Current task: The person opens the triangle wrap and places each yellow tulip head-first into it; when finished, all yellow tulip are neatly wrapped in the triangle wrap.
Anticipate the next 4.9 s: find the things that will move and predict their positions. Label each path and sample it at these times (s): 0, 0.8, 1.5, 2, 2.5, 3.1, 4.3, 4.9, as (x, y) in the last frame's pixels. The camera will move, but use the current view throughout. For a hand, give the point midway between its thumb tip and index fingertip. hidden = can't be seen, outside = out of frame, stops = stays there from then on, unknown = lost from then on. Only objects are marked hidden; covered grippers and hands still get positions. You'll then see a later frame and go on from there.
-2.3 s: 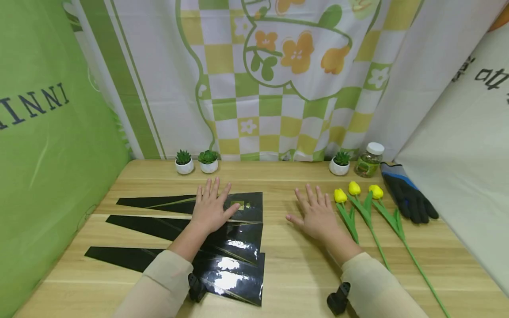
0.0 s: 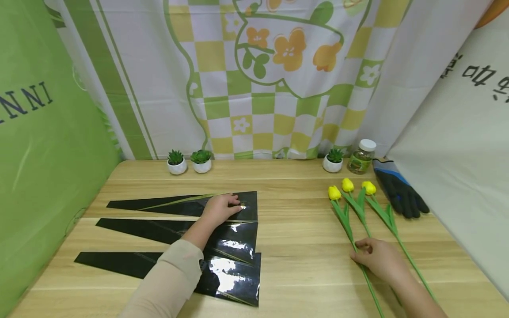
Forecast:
yellow tulip with green stem: (350, 235) (345, 226) (326, 184) (318, 187) (298, 190) (283, 193) (277, 199) (278, 200)
right hand: (353, 247) (350, 235) (323, 194) (311, 189) (289, 193) (274, 195) (290, 191) (293, 194)

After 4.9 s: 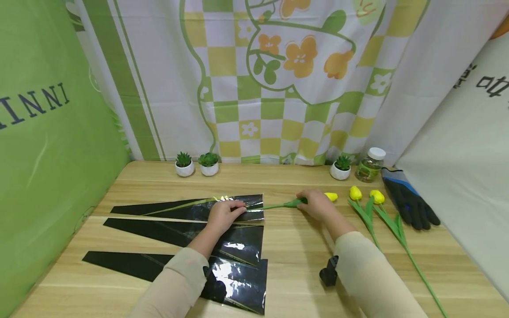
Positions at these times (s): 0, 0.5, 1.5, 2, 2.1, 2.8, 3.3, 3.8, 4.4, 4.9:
yellow tulip with green stem: (285, 205) (284, 206) (258, 209) (255, 209) (255, 209) (256, 209) (244, 208) (230, 208) (215, 208) (209, 209)
right hand: (300, 200) (299, 205) (271, 210) (286, 203) (292, 202) (307, 206) (297, 205) (282, 204) (267, 204) (262, 206)

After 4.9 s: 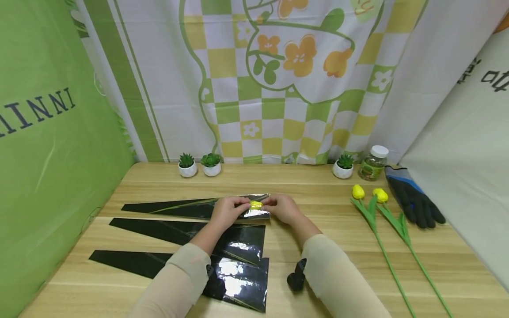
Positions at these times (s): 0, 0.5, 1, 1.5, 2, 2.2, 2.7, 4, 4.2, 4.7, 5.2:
yellow tulip with green stem: (212, 208) (210, 209) (211, 208) (212, 201) (213, 197) (210, 195) (208, 192) stops
yellow tulip with green stem: (375, 230) (375, 230) (375, 230) (375, 230) (375, 230) (375, 230) (375, 230) (355, 221) (348, 215) (333, 207) (327, 204)
black triangular flower wrap: (203, 208) (203, 209) (203, 208) (203, 202) (203, 197) (201, 195) stops
left hand: (255, 202) (256, 204) (256, 206) (257, 199) (257, 194) (255, 192) (252, 189) (247, 201) (247, 208) (251, 222) (250, 233)
right hand: (264, 206) (266, 207) (282, 208) (313, 216) (343, 224) (352, 226) (376, 233) (357, 225) (349, 220) (330, 214) (323, 210)

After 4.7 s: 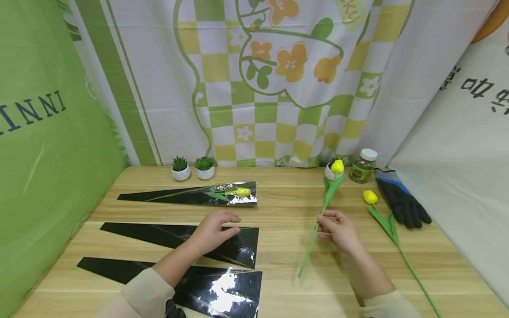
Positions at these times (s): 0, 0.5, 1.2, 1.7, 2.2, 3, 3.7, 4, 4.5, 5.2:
yellow tulip with green stem: (324, 208) (319, 206) (316, 208) (319, 206) (314, 207) (293, 214) (283, 219) stops
left hand: (244, 224) (244, 235) (244, 238) (245, 232) (246, 227) stops
right hand: (321, 215) (315, 211) (312, 210) (312, 208) (305, 210) (282, 218) (278, 222) (278, 224) (286, 212) (292, 216)

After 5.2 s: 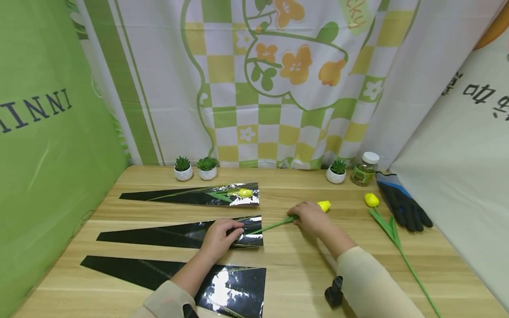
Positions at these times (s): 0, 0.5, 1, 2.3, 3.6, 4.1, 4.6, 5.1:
yellow tulip with green stem: (285, 222) (276, 229) (272, 231) (264, 229) (228, 231) (221, 232) (212, 232) (205, 232)
right hand: (294, 218) (288, 227) (289, 228) (313, 227) (279, 229) (271, 230) (264, 230) (260, 228)

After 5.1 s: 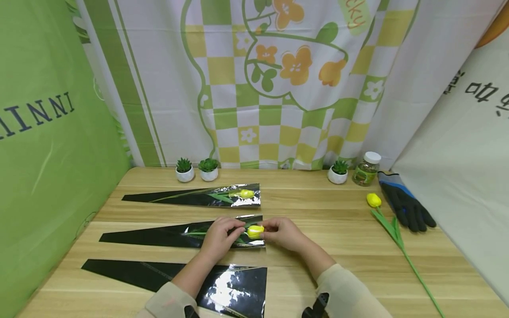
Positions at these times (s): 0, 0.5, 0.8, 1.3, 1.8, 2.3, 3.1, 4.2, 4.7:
yellow tulip with green stem: (206, 233) (202, 234) (200, 234) (200, 234) (201, 233) (199, 224) (200, 210) (200, 205) (200, 205)
black triangular flower wrap: (189, 235) (189, 235) (190, 236) (191, 236) (192, 233) (193, 224) (193, 211) stops
left hand: (249, 226) (250, 226) (250, 227) (252, 231) (252, 231) (250, 224) (248, 209) (247, 203) (247, 204)
right hand: (261, 229) (259, 231) (259, 233) (260, 233) (282, 226) (329, 225) (372, 233) (405, 256) (403, 254)

